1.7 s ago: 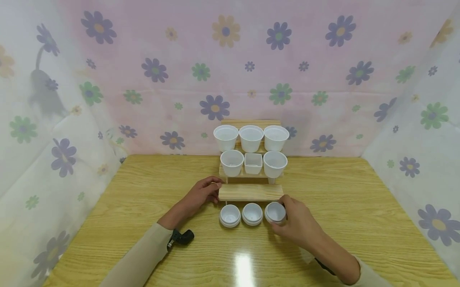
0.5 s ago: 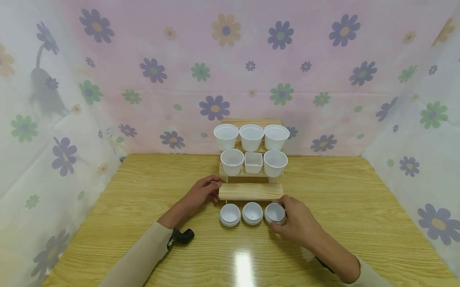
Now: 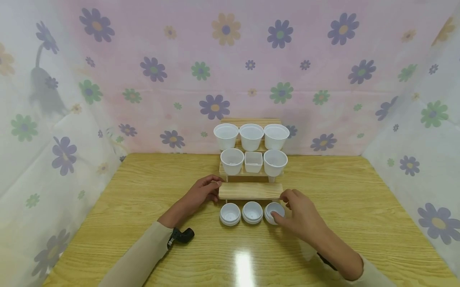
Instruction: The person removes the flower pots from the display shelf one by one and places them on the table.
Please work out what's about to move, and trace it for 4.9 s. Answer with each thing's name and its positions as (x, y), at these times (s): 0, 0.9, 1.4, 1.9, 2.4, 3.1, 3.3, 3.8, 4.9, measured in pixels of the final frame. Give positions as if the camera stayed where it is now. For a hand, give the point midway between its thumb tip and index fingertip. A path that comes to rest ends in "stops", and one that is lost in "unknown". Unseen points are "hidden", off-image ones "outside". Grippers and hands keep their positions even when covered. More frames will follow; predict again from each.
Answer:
right hand: (271, 207) (279, 189) (279, 176) (277, 167) (273, 161) (271, 161) (271, 161) (272, 161) (263, 169)

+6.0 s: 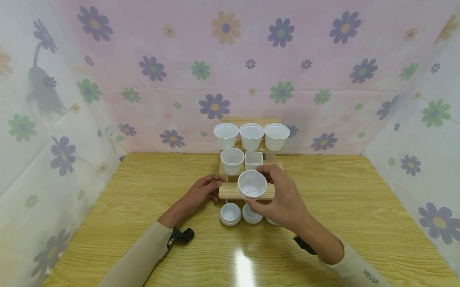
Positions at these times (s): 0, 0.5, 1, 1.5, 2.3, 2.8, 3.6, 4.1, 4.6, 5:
tapered round white pot: (252, 185) (245, 195) (238, 205) (233, 215) (227, 229) (226, 233) stops
right hand: (246, 186) (238, 197) (231, 206) (226, 218) (220, 232) (220, 237) (220, 238) (222, 232) (231, 209) (238, 196)

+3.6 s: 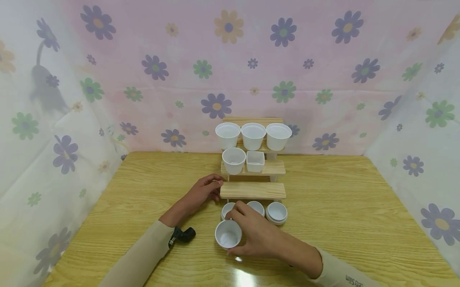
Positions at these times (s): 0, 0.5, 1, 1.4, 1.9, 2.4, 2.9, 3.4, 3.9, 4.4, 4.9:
right hand: (222, 238) (223, 231) (232, 209) (239, 195) (248, 178) (254, 166) (253, 161) (253, 161) (254, 162) (255, 165) (257, 171)

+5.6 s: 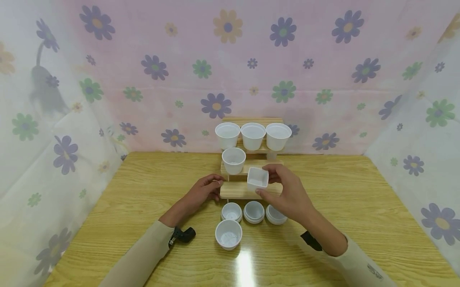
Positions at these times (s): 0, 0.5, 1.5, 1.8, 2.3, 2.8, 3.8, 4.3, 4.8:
square white pot: (257, 179) (260, 190) (262, 218) (263, 225) (262, 230) (257, 235) (255, 236) stops
right hand: (255, 181) (257, 192) (258, 220) (259, 228) (257, 232) (253, 236) (252, 236) (250, 237) (252, 224)

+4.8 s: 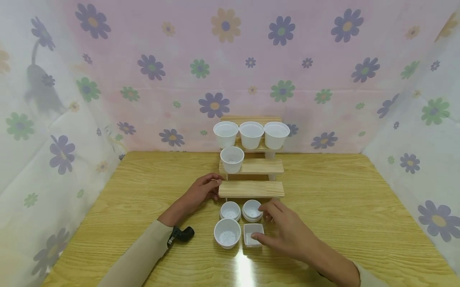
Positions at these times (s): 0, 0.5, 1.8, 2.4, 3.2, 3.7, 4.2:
right hand: (250, 223) (251, 215) (246, 177) (240, 170) (229, 162) stops

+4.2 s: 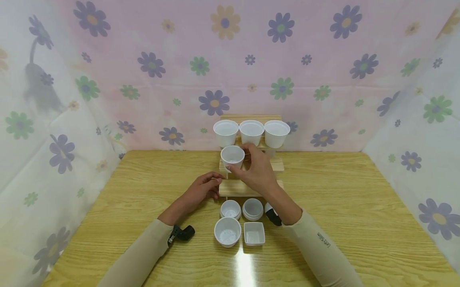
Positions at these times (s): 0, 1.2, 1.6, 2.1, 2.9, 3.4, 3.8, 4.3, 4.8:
tapered round white pot: (233, 158) (241, 165) (245, 169) (251, 176) (265, 189) (271, 198) (273, 205) (277, 213) (284, 223)
right hand: (229, 158) (236, 166) (240, 170) (247, 176) (258, 189) (265, 198) (264, 204) (268, 213) (276, 224)

